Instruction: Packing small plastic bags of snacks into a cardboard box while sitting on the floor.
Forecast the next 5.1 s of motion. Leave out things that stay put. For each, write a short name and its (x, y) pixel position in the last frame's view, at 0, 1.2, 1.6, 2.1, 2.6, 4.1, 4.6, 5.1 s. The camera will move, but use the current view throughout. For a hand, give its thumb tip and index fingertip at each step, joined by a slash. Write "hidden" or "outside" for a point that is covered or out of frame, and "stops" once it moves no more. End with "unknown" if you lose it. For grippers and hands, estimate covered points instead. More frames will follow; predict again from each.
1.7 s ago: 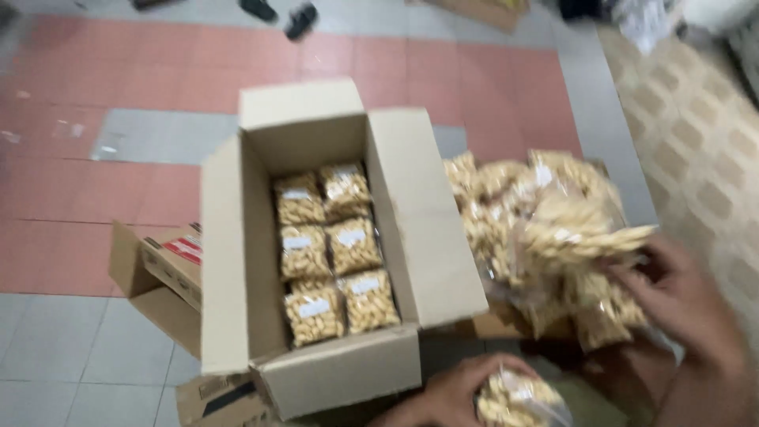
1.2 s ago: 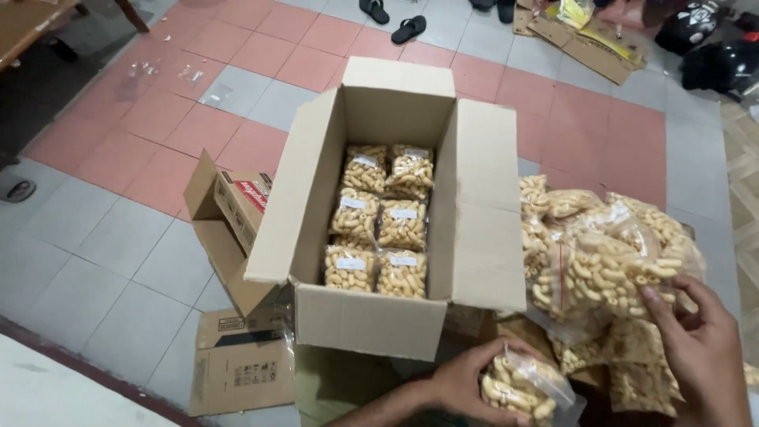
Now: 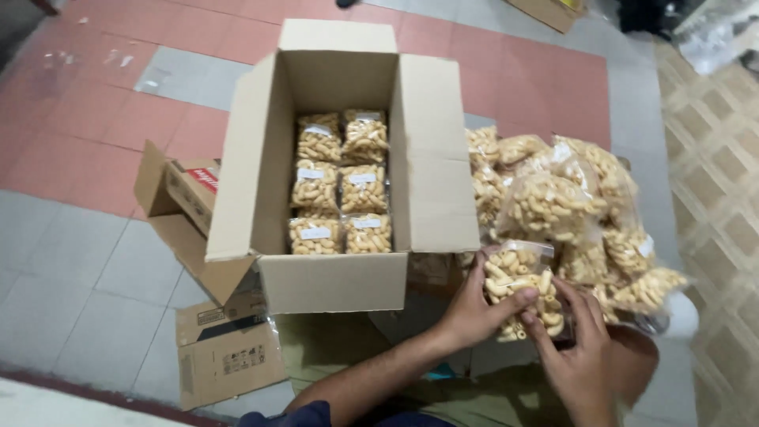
small clear bag of snacks: (522, 288) (460, 269) (475, 261) (466, 234) (484, 235) (418, 255) (380, 271) (398, 295)
left hand: (529, 293)/(511, 253) (465, 290)/(433, 205) (482, 284)/(465, 234) (477, 274)/(455, 204) (453, 268)/(429, 211) (403, 255)/(352, 197) (331, 239)/(300, 197) (336, 271)/(359, 263)
right hand: (533, 314)/(553, 281) (531, 206)/(534, 177) (507, 269)/(537, 227) (490, 246)/(520, 214) (517, 238)/(499, 223) (454, 239)/(466, 226) (365, 319)/(389, 251) (380, 316)/(401, 266)

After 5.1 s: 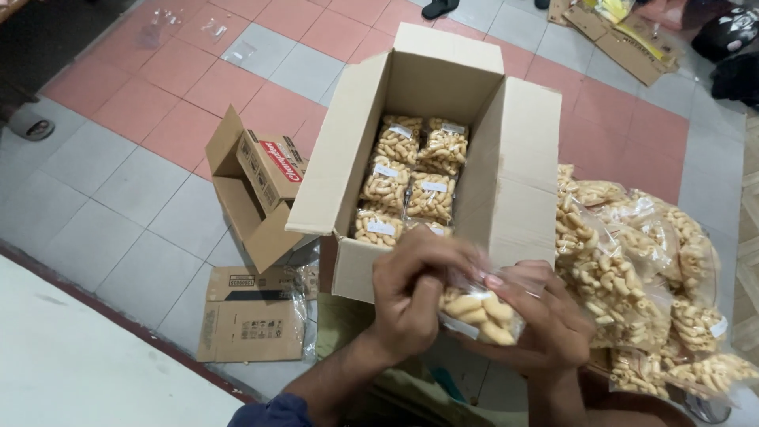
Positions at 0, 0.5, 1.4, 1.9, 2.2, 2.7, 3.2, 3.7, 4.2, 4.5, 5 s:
small clear bag of snacks: (480, 311) (533, 346) (461, 170) (400, 133) (402, 137) (402, 131) stops
small clear bag of snacks: (613, 288) (613, 288) (613, 288) (613, 288) (613, 288) (613, 288) (613, 288) (613, 288) (634, 275) (651, 269) (645, 275)
left hand: (440, 273)/(466, 271) (491, 368)/(506, 312) (429, 226)/(390, 167) (415, 225)/(399, 225) (418, 225)/(398, 228) (420, 225)/(399, 227) (416, 229)/(399, 229) (411, 221)/(401, 227) (413, 221)/(401, 228) (407, 219)/(398, 227) (404, 219)/(396, 225)
right hand: (456, 326)/(496, 283) (542, 351)/(555, 316) (477, 192)/(468, 149) (403, 121)/(404, 105) (408, 105)/(399, 97) (420, 119)/(413, 110) (660, 261)/(651, 256) (635, 268)/(651, 257) (598, 287)/(656, 256) (624, 278)/(704, 260) (611, 284)/(690, 268)

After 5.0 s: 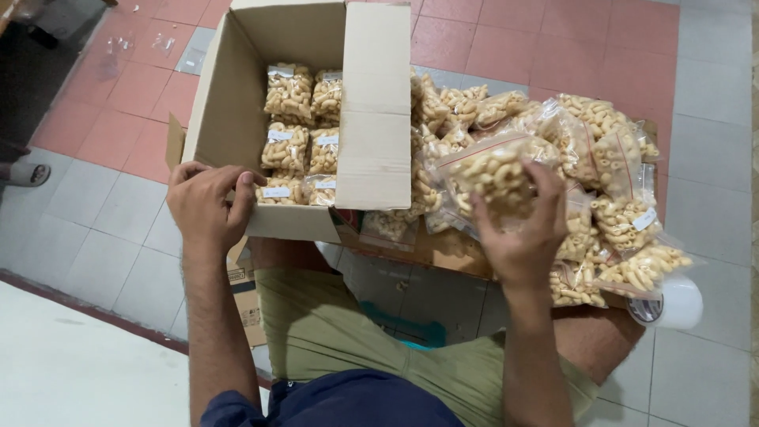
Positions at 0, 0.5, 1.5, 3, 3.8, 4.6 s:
small clear bag of snacks: (496, 178) (523, 199) (431, 181) (451, 231) (448, 245) (439, 254)
left hand: (249, 175)/(258, 184) (247, 176)/(257, 186) (243, 180)/(251, 185) (437, 225)/(435, 213) (424, 236)/(427, 231) (406, 228)/(418, 246)
right hand: (479, 197)/(532, 159) (554, 195)/(509, 153) (410, 158)/(411, 153) (458, 225)/(450, 219) (461, 266)/(493, 245) (405, 284)/(429, 249)

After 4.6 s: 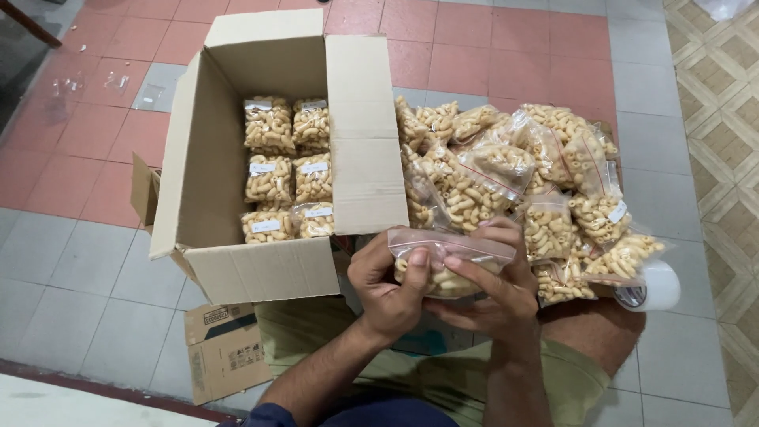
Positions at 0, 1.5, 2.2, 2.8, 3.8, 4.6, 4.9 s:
small clear bag of snacks: (448, 266) (490, 327) (467, 299) (426, 279) (308, 171) stops
left hand: (424, 245)/(434, 261) (439, 329)/(484, 322) (483, 330)/(467, 270) (427, 316)/(399, 242) (282, 239)/(268, 233) (284, 239)/(268, 234) (295, 237)/(276, 228)
right hand: (423, 299)/(444, 262) (491, 313)/(508, 307) (471, 311)/(500, 263) (415, 302)/(438, 296) (321, 194)/(307, 147) (307, 177)/(297, 161) (296, 193)/(283, 170)

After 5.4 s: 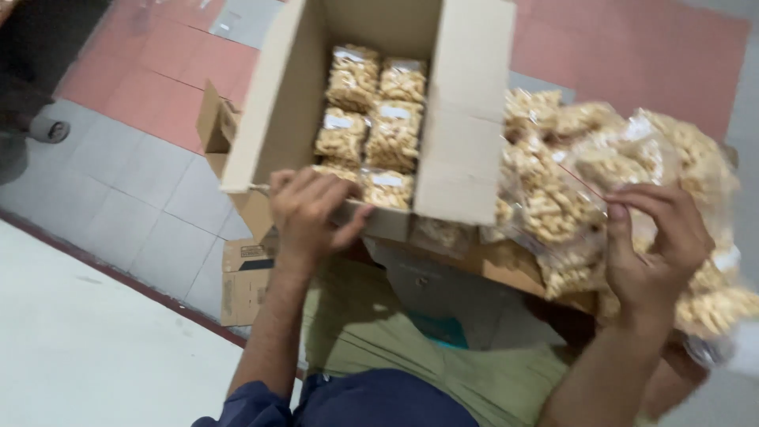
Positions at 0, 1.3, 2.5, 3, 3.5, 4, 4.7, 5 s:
small clear bag of snacks: (614, 170) (611, 171) (661, 197) (608, 232) (603, 244) (599, 242) (605, 305) (641, 321)
left hand: (371, 201)/(353, 192) (375, 200)/(354, 197) (380, 197)/(361, 190) (597, 246)/(596, 201) (610, 234)/(605, 234) (592, 235)/(589, 249) (569, 259)/(559, 230) (617, 328)/(636, 339)
right hand: (612, 196)/(610, 199) (631, 225)/(627, 213) (668, 214)/(719, 208) (594, 248)/(627, 231) (574, 265)/(613, 247) (545, 273)/(615, 233) (598, 312)/(605, 305) (609, 319)/(630, 315)

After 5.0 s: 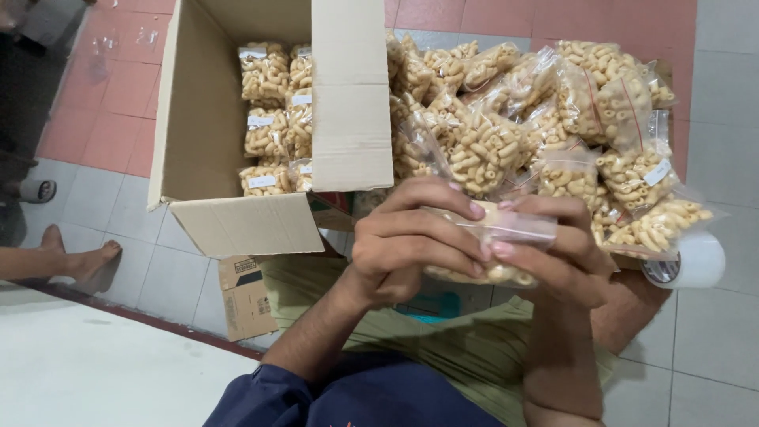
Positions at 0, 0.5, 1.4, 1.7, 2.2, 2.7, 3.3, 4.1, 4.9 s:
small clear bag of snacks: (489, 247) (510, 209) (396, 243) (370, 180) (246, 120) (259, 125) (264, 128) stops
small clear bag of snacks: (484, 149) (484, 149) (484, 149) (484, 149) (484, 149) (484, 149) (484, 149) (486, 153) (462, 201)
left hand: (426, 254)/(482, 265) (485, 245)/(493, 197) (352, 260)/(347, 217) (260, 214)/(239, 193) (217, 189)/(230, 193) (219, 191)/(233, 195) (262, 198)/(258, 184) (257, 203)/(249, 199) (423, 220)/(421, 143)
right hand: (486, 253)/(501, 244) (489, 218)/(535, 194) (393, 263)/(398, 255) (335, 183)/(341, 175) (251, 125)/(242, 95) (256, 124)/(253, 92) (420, 117)/(424, 106) (485, 171)/(517, 114) (456, 244)/(472, 260)

